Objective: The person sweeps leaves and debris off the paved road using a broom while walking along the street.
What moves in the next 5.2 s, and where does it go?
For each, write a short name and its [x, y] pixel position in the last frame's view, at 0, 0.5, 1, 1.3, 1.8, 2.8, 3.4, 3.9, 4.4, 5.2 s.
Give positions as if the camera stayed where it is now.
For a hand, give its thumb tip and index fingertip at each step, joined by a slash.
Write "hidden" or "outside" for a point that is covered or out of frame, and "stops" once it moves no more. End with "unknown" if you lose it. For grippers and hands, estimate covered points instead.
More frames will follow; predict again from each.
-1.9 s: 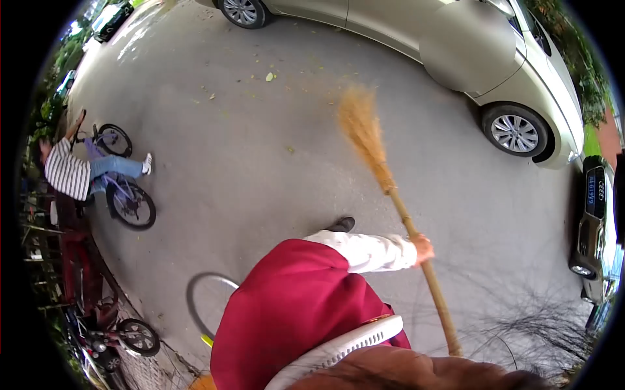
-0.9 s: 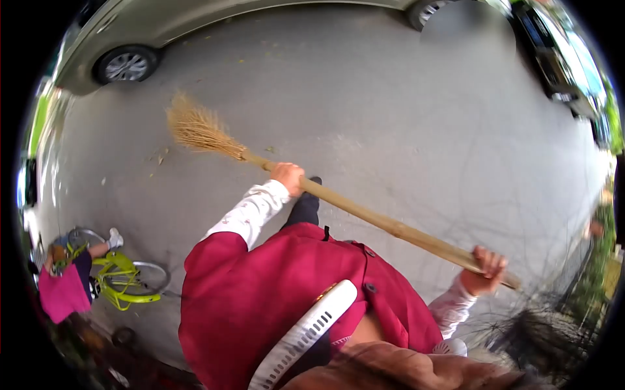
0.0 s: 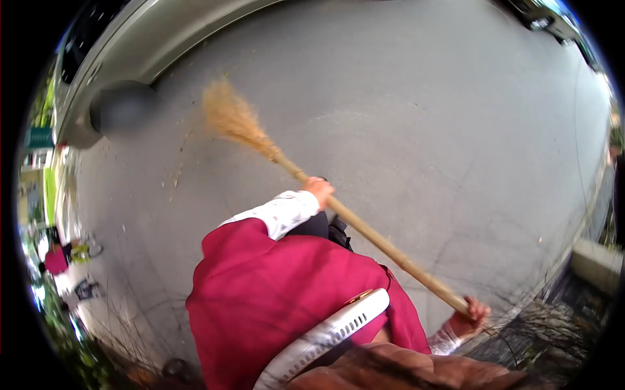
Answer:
straw broom with bamboo handle: [334, 204] [421, 115] [194, 58] [169, 54] outside [161, 42] [118, 95] [114, 147] [101, 197] [105, 245]
left hand: [324, 203]/[326, 199] [420, 156]/[424, 158] [212, 78]/[213, 77] [181, 72]/[181, 71] outside [173, 38]/[173, 38] [139, 92]/[137, 89] [135, 157]/[135, 155] [115, 196]/[113, 194] [121, 240]/[120, 238]
right hand: [486, 316]/[477, 322] [438, 386]/[435, 372] outside outside outside outside [124, 28]/[127, 31] [73, 163]/[76, 168] [85, 249]/[88, 255] [105, 281]/[107, 281]

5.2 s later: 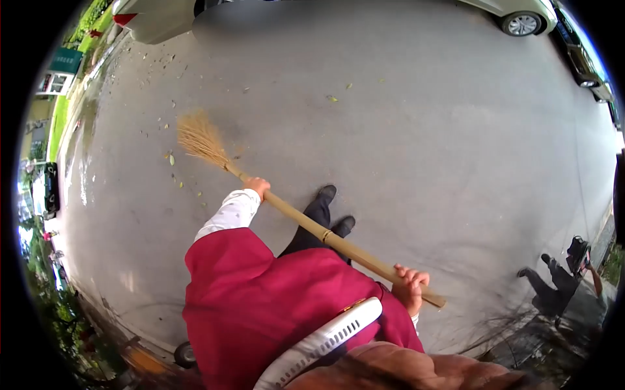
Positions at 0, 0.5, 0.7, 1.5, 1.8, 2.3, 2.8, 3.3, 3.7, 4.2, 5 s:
straw broom with bamboo handle: [285, 208] [431, 198] [390, 170] [214, 25] [199, 5] [169, 12] outside [167, 19] [149, 56] [124, 20] [95, 86]
left hand: [270, 198]/[270, 194] [435, 234]/[438, 233] [407, 220]/[412, 219] [259, 38]/[259, 35] [211, 26]/[210, 24] [207, 36]/[205, 36] outside [194, 45]/[189, 46] [178, 69]/[177, 70] [138, 24]/[137, 24] [122, 71]/[121, 71]
right hand: [424, 286]/[423, 286] outside outside outside outside unknown

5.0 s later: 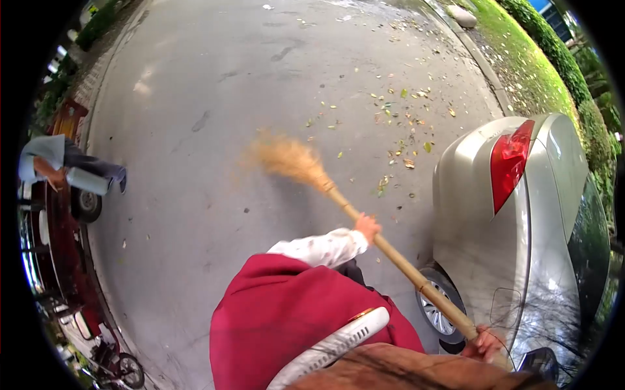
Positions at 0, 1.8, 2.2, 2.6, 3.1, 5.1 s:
straw broom with bamboo handle: [353, 214] [308, 227] [384, 136] [351, 77] [281, 67] [373, 18]
left hand: [374, 234]/[374, 233] [265, 225]/[263, 233] [379, 156]/[381, 157] [348, 97]/[350, 98] [276, 99]/[275, 102] [350, 12]/[349, 13]
right hand: [491, 344]/[487, 346] [80, 126]/[89, 116] [316, 96]/[307, 93] [219, 34]/[212, 40] outside outside

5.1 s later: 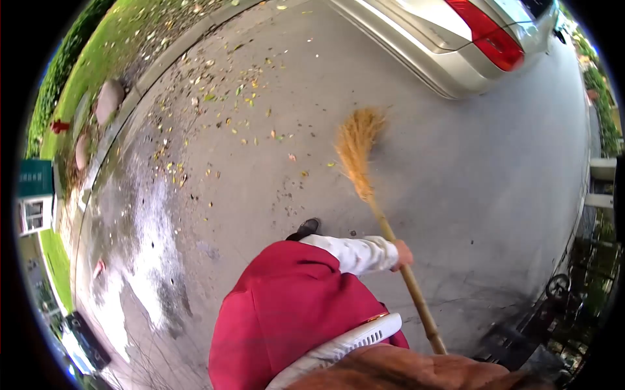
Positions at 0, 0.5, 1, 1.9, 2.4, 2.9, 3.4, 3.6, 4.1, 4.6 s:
straw broom with bamboo handle: [386, 228] [279, 240] [209, 261] [194, 300] [141, 242] [115, 157] [120, 244] [110, 207] [99, 115] [98, 135]
left hand: [393, 266]/[399, 264] [279, 230]/[279, 225] [235, 259]/[230, 258] [226, 300]/[224, 304] [170, 227]/[167, 231] [146, 143]/[143, 142] [152, 259]/[150, 259] [135, 209]/[134, 210] [115, 110]/[113, 109] [118, 153]/[116, 150]
right hand: outside [470, 251]/[468, 259] [213, 198]/[216, 192] [135, 245]/[135, 240] [74, 175]/[80, 167] [89, 76]/[101, 76] [86, 202]/[86, 197] [81, 156]/[82, 154] [79, 101]/[82, 105] [87, 103]/[88, 103]

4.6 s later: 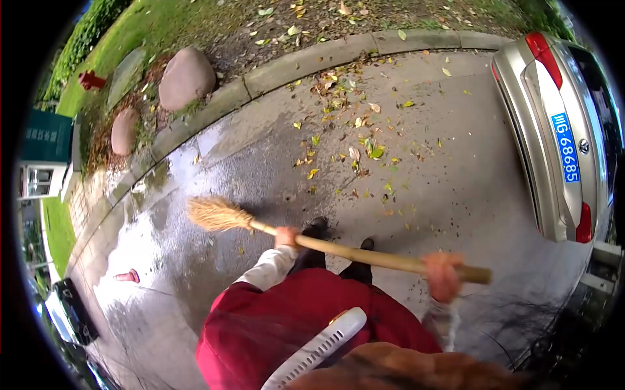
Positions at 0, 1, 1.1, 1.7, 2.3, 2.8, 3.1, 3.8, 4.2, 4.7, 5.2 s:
straw broom with bamboo handle: [314, 244] [405, 368] [408, 372] [419, 262] [466, 325] [484, 181] [518, 151] [522, 118] [520, 99] [521, 86] [517, 98]

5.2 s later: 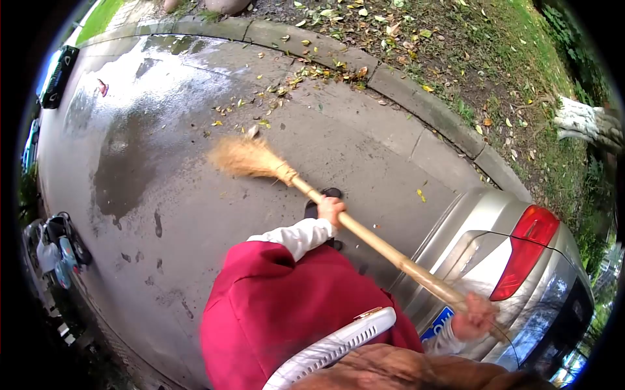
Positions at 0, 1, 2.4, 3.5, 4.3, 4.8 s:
straw broom with bamboo handle: [350, 222] [453, 230] [333, 91] [325, 83] [332, 115] [335, 131]
left hand: [344, 215]/[344, 211] [446, 217]/[450, 215] [360, 126]/[360, 123] [332, 134]/[335, 126] unknown
right hand: [486, 311]/[478, 319] outside [479, 332]/[468, 335] [414, 365]/[399, 359] unknown

